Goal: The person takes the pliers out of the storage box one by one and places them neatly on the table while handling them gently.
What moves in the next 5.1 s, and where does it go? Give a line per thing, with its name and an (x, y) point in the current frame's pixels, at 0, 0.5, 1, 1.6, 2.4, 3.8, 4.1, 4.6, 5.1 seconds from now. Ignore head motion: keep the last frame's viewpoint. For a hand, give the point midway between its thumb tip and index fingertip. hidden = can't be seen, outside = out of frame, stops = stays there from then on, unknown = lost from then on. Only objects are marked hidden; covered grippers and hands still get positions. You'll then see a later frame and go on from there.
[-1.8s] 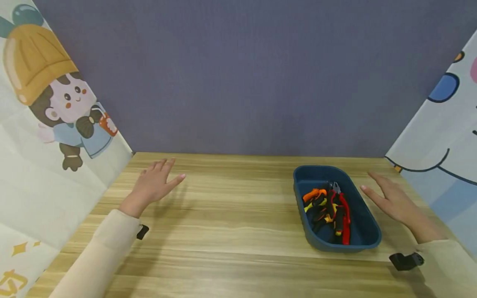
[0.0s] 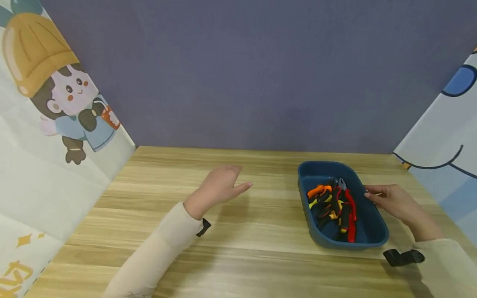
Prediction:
orange and black needle-nose pliers: (323, 189) (323, 189) (323, 189) (323, 189) (323, 189) (330, 183) (330, 182) (331, 182) (331, 177)
left hand: (249, 176) (274, 180) (298, 183) (321, 192) (334, 195) (332, 194) (331, 193) (333, 192) (336, 186)

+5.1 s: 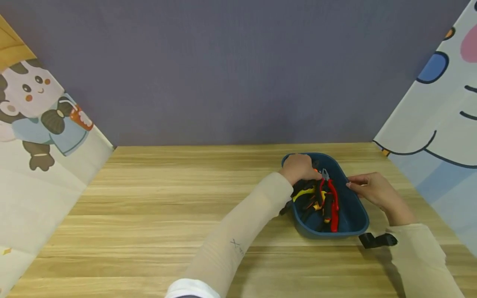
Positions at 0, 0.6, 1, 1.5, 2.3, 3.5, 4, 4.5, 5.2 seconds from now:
orange and black needle-nose pliers: (314, 170) (310, 163) (303, 162) (283, 165) (267, 179) (263, 195) (268, 198) stops
left hand: (318, 178) (315, 171) (306, 169) (286, 172) (270, 186) (267, 200) stops

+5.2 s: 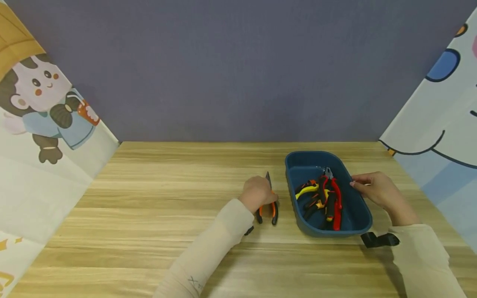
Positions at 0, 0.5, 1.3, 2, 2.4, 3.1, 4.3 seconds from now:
left hand: (271, 201) (274, 196) (301, 181) (327, 186) (331, 191) (341, 196) (349, 188)

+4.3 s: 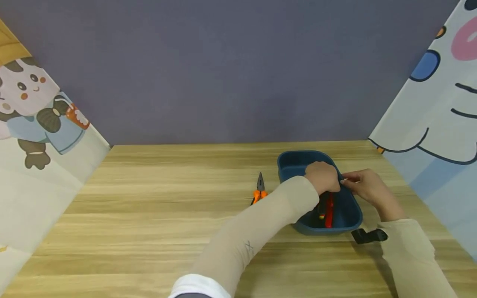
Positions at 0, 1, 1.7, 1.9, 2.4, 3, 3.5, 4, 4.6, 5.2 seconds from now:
red and black combination pliers: hidden hidden (331, 192) (330, 192) (332, 184) (335, 170) (307, 169) (281, 173) (260, 178) (244, 180)
left hand: (339, 185) (339, 190) (339, 190) (338, 189) (340, 185) (338, 181) (310, 182) (284, 186) (263, 191) (248, 192)

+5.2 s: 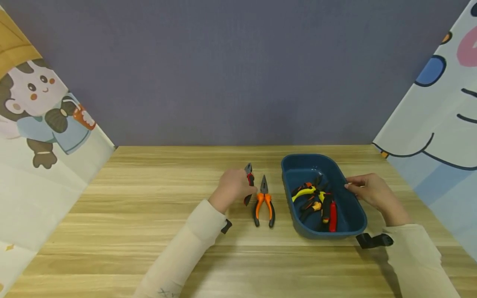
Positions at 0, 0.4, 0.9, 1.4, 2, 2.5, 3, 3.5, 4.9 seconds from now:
red and black combination pliers: (248, 182) (245, 187) (243, 190) (243, 194) stops
left hand: (252, 194) (250, 196) (248, 200) (250, 206) (251, 206) (251, 207) (251, 208) (250, 207) (294, 191)

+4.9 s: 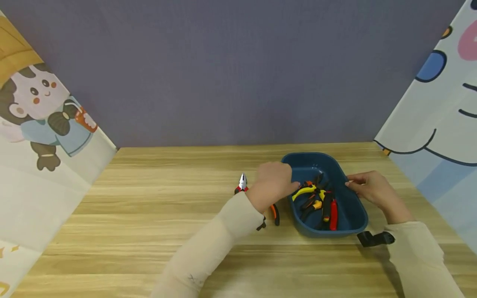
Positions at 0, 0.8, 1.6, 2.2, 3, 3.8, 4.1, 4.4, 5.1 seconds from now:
red-handled cutting pliers: (332, 211) (332, 211) hidden hidden hidden hidden hidden (331, 192) (309, 188)
left hand: (294, 190) (331, 198) (354, 208) (350, 210) (349, 209) (351, 216) (352, 213) (348, 205) (314, 202)

